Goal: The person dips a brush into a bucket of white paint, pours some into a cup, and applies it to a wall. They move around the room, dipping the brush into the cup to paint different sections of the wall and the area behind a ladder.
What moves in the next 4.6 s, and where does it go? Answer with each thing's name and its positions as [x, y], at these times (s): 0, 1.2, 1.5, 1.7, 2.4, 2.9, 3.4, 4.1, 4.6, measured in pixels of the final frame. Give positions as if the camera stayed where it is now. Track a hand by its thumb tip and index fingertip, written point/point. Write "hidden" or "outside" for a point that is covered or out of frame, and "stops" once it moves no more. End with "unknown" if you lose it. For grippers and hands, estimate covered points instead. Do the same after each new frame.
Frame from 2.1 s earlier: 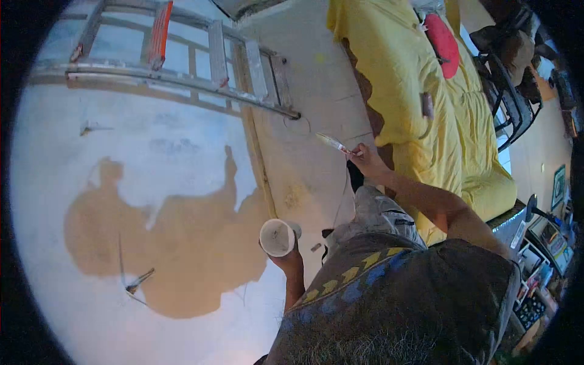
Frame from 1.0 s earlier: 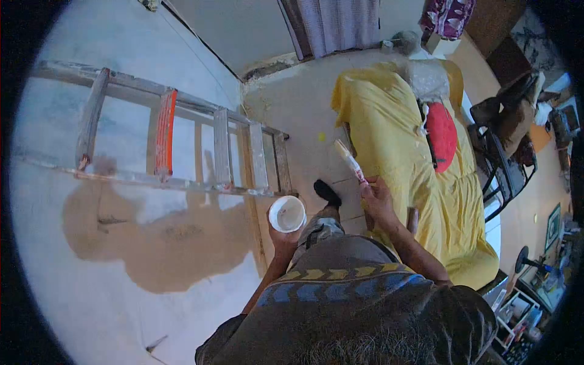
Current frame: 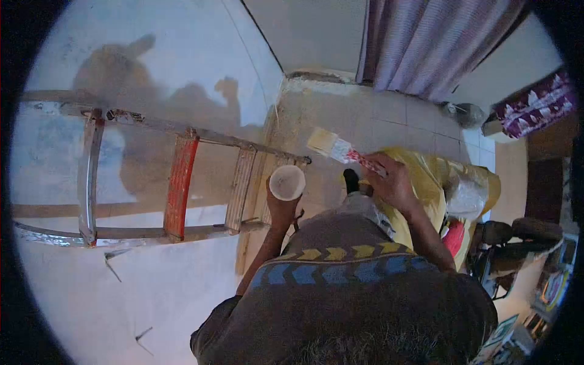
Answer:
white plastic paint cup: [287, 182] [290, 125] [276, 97] [259, 87] [266, 130] [278, 136] [274, 129] [273, 124] [271, 121]
paintbrush with red and white handle: [345, 152] [296, 114] [288, 71] [277, 54] [249, 112] [258, 99] [250, 90] [241, 71] [230, 74]
left hand: [301, 191]/[278, 174] [304, 130]/[281, 116] [289, 99]/[265, 94] [273, 83]/[250, 86] [275, 126]/[254, 130] [287, 133]/[267, 136] [285, 124]/[265, 129] [283, 120]/[260, 123] [284, 117]/[260, 121]
right hand: [369, 167]/[370, 160] [310, 110]/[312, 107] [305, 64]/[304, 63] [291, 50]/[291, 50] [255, 108]/[255, 111] [259, 97]/[261, 98] [252, 90]/[254, 92] [244, 70]/[246, 73] [234, 73]/[235, 74]

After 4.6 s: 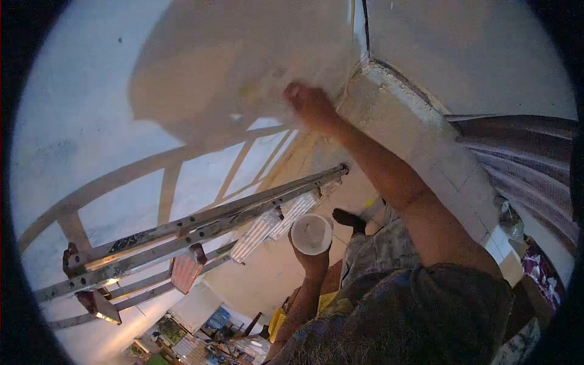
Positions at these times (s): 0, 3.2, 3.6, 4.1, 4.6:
white plastic paint cup: [311, 235] [256, 310] [244, 320] [243, 329] [253, 333]
paintbrush with red and white handle: [281, 90] [326, 144] [295, 261] [257, 300] [253, 319]
left hand: [330, 236]/[298, 224] [269, 312]/[246, 307] [256, 321]/[234, 316] [252, 331]/[236, 325] [260, 334]/[246, 332]
right hand: [290, 94]/[290, 93] [329, 147]/[338, 153] [305, 265]/[308, 258] [254, 302]/[265, 300] [246, 321]/[255, 317]

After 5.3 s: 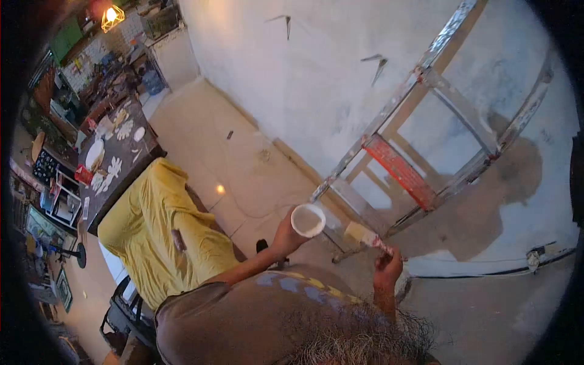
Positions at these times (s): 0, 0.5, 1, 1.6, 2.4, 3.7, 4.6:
white plastic paint cup: [308, 220] [253, 187] [220, 169] [207, 148] [150, 115] [149, 74] [154, 46]
paintbrush with red and white handle: [376, 242] [323, 188] [273, 156] [251, 122] [191, 80] [178, 51] [173, 30]
left hand: [316, 233]/[305, 209] [262, 197]/[249, 177] [227, 176]/[216, 161] [216, 154]/[203, 144] [156, 115]/[147, 113] [154, 74]/[147, 74] [158, 46]/[153, 45]
right hand: [398, 246]/[390, 250] [349, 187]/[337, 191] [298, 144]/[283, 151] [270, 109]/[263, 118] [199, 70]/[198, 76] [180, 47]/[181, 51] [176, 28]/[176, 29]

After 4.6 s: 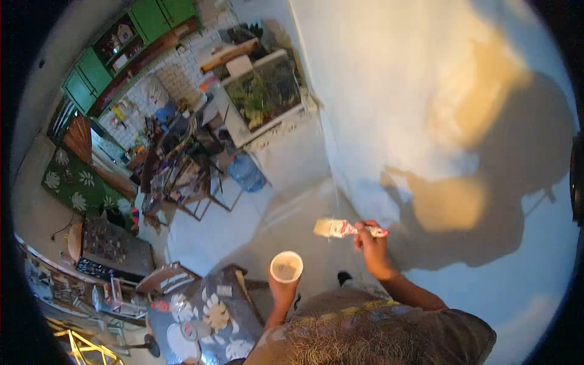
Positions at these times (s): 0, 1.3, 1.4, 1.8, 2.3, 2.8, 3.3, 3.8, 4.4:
white plastic paint cup: [287, 266] [234, 178] [230, 173] [206, 161] [170, 173] [145, 200] [132, 207] [117, 210] [104, 225]
paintbrush with red and white handle: [349, 230] [251, 144] [245, 140] [215, 129] [177, 143] [140, 170] [123, 181] [108, 184] [93, 210]
left hand: [300, 270]/[281, 258] [226, 177]/[233, 177] [236, 175]/[228, 169] [213, 159]/[202, 159] [176, 169]/[167, 172] [149, 194]/[142, 200] [135, 202]/[130, 210] [119, 206]/[114, 212] [107, 220]/[102, 225]
right hand: [359, 226]/[358, 227] [261, 134]/[259, 141] [252, 129]/[251, 137] [221, 118]/[221, 125] [180, 131]/[181, 137] [141, 159]/[142, 163] [124, 171]/[124, 175] [108, 177]/[109, 179] [92, 209]/[94, 209]

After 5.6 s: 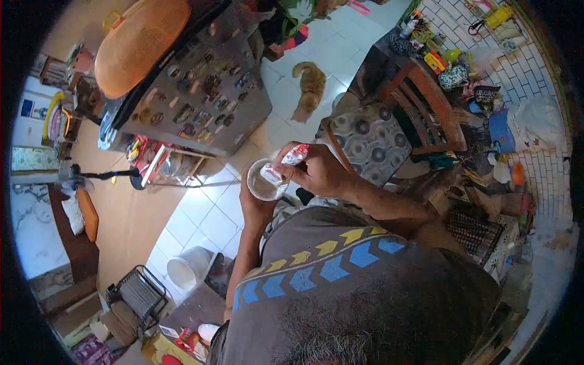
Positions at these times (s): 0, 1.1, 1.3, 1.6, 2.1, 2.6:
white plastic paint cup: [266, 181] [296, 30] [292, 15] outside outside outside
paintbrush with red and white handle: [283, 165] [317, 17] outside outside outside outside
left hand: [284, 187]/[261, 165] [302, 41]/[297, 24] [299, 24]/[295, 8] [292, 6]/outside outside outside
right hand: [278, 172]/[283, 169] [310, 15]/[320, 19] outside outside outside outside

